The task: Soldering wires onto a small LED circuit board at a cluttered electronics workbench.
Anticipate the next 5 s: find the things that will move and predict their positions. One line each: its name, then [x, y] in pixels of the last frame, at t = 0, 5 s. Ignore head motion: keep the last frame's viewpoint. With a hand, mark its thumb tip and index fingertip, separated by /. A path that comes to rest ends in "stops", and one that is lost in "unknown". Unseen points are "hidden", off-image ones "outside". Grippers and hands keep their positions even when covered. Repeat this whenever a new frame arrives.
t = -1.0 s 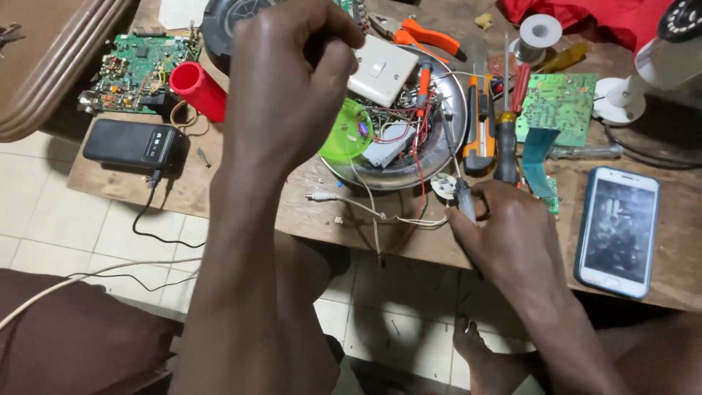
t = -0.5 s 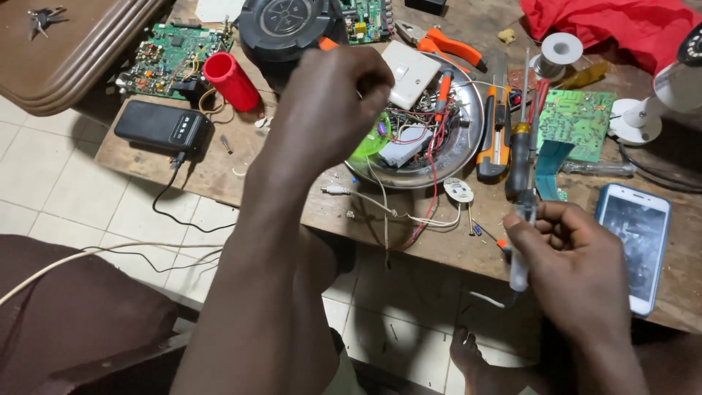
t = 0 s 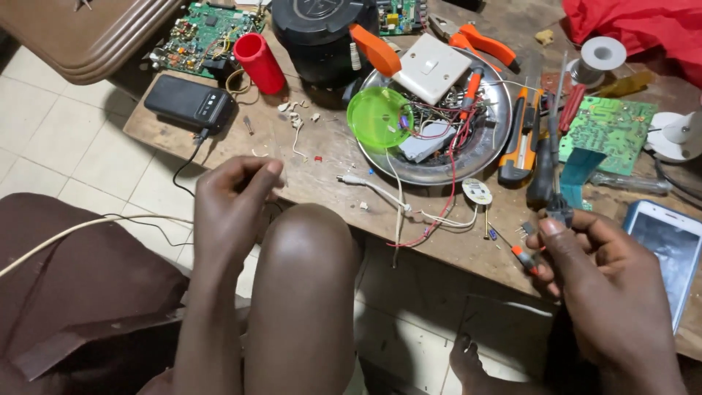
soldering iron with orange and grey handle: [558, 208] [608, 202]
right hand: [547, 221]/[542, 226] [577, 214]/[587, 238]

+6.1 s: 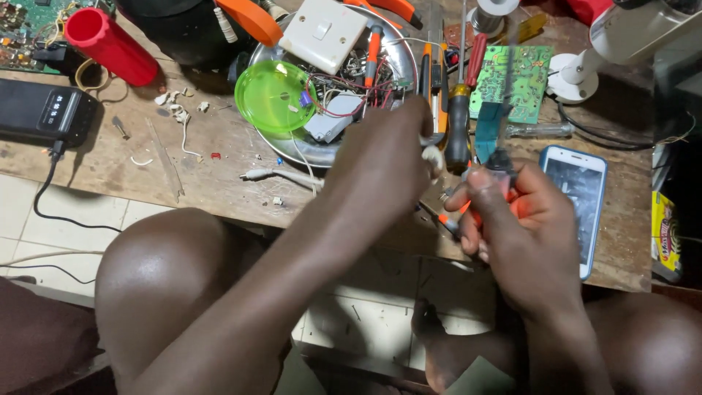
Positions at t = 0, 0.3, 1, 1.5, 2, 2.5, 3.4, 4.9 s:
soldering iron with orange and grey handle: [499, 165] [509, 182] [484, 198] [479, 200] [478, 200] [474, 200] [473, 202] [484, 204]
round white LED board with wires: [432, 160] [431, 83] [399, 23] [405, 34] [409, 39] [409, 43] [415, 43] [423, 47]
left hand: [418, 162]/[421, 140] [424, 87]/[435, 58] [383, 35]/[384, 3] [386, 49]/[388, 24] [383, 53]/[392, 32] [377, 56]/[396, 35] [382, 60]/[402, 36] [394, 57]/[416, 33]
right hand: [471, 179]/[469, 197] [497, 198]/[475, 206] [466, 213]/[473, 250] [464, 214]/[458, 239] [463, 213]/[460, 245] [455, 215]/[485, 255] [454, 216]/[483, 252] [470, 216]/[474, 261]

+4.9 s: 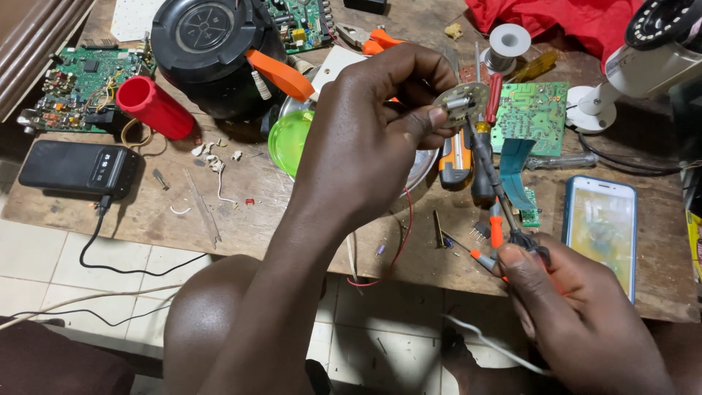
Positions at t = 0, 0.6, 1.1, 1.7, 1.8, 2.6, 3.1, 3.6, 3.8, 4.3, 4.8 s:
soldering iron with orange and grey handle: [521, 240] [519, 241] [526, 239] [529, 237] [529, 237] [528, 240] [530, 238] [532, 236] stops
round white LED board with wires: [461, 105] [464, 102] [472, 96] [472, 96] [472, 95] [467, 91] [469, 95] stops
left hand: [432, 114]/[454, 96] [451, 113]/[464, 89] [461, 110]/[462, 101] [455, 106]/[457, 92] [454, 105]/[456, 92] [449, 100]/[453, 89] [451, 105]/[457, 92] stops
right hand: [508, 253]/[516, 297] [507, 255]/[491, 286] [514, 250]/[513, 298] [513, 253]/[528, 301] [512, 253]/[530, 302] [512, 252]/[525, 302] [513, 251]/[529, 296] [516, 250]/[522, 287] [517, 249]/[523, 288] [514, 250]/[533, 286] [512, 249]/[548, 283]

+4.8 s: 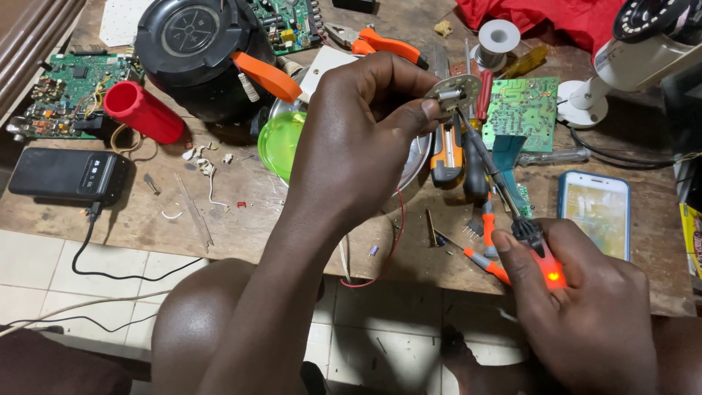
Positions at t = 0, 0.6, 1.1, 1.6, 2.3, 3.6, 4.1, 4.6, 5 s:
soldering iron with orange and grey handle: [525, 230] [518, 235] [529, 235] [530, 234] [524, 237] [534, 235] [541, 235] [536, 233] [534, 234]
left hand: [434, 105]/[445, 91] [436, 103]/[445, 92] [433, 100]/[435, 83] [436, 98]/[436, 81] [443, 101]/[445, 90] [439, 95]/[438, 82] [441, 98]/[436, 85] [445, 98]/[431, 85] [445, 105]/[429, 77]
right hand: [504, 247]/[541, 281] [504, 249]/[514, 278] [514, 251]/[554, 293] [515, 251]/[537, 289] [509, 250]/[527, 303] [518, 254]/[525, 268] [524, 250]/[533, 284] [519, 248]/[536, 297] [518, 247]/[542, 305]

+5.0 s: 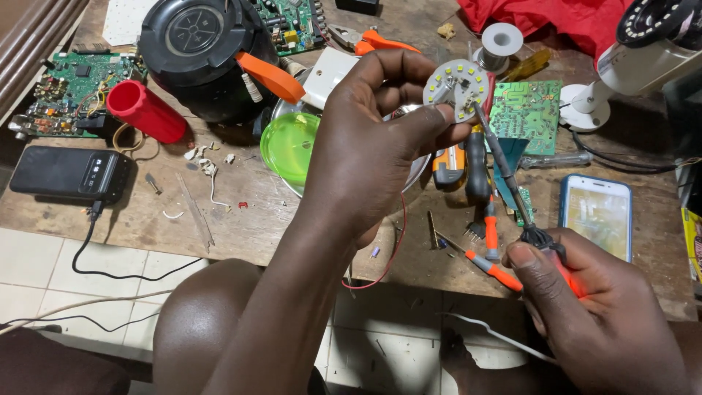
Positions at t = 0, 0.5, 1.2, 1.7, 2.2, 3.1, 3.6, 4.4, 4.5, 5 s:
soldering iron with orange and grey handle: [535, 237] [533, 240] [543, 237] [545, 235] [543, 237] [535, 240] [539, 235] [549, 230] stops
left hand: [448, 108]/[433, 80] [448, 109]/[438, 74] [453, 108]/[452, 80] [447, 114]/[460, 80] [430, 124]/[459, 89] [430, 127]/[459, 96] [428, 120]/[448, 95] [434, 112]/[437, 75] [435, 111]/[433, 74] [439, 102]/[429, 72]
right hand: [519, 251]/[543, 309] [518, 254]/[544, 303] [525, 250]/[542, 302] [527, 250]/[541, 283] [524, 251]/[544, 287] [515, 253]/[537, 290] [521, 244]/[546, 248] [527, 238]/[543, 246] [533, 237]/[539, 242] [538, 238]/[543, 244]

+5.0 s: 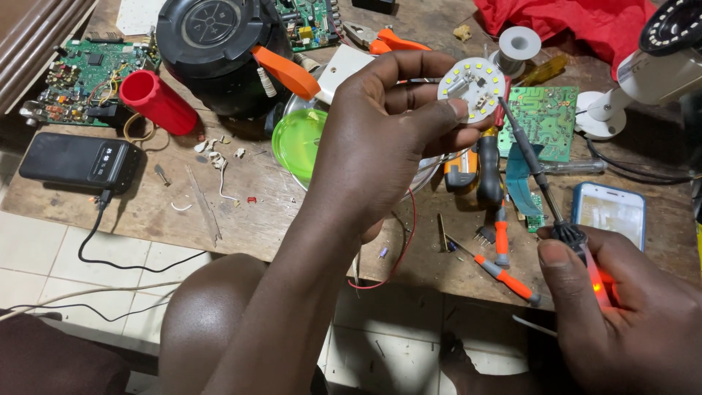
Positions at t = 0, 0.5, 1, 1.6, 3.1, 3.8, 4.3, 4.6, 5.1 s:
soldering iron with orange and grey handle: [566, 234] [543, 245] [545, 245] [548, 245] [551, 246] [547, 242] [547, 245] [550, 246] [555, 245]
round white LED board with wires: [472, 90] [461, 85] [478, 88] [487, 87] [491, 90] [483, 95] [480, 97] [481, 93] [473, 93]
left hand: [463, 101]/[454, 70] [458, 95]/[452, 56] [473, 108]/[469, 65] [480, 113]/[485, 63] [476, 115]/[492, 70] [471, 119]/[485, 73] [466, 121]/[483, 75] [470, 118]/[481, 68] [465, 115]/[466, 71]
right hand: [555, 244]/[558, 250] [541, 261]/[510, 265] [548, 257]/[501, 264] [554, 255]/[502, 264] [561, 253]/[510, 271] [552, 251]/[514, 266] [553, 256]/[513, 270] [563, 258]/[508, 275] [555, 255]/[517, 265]

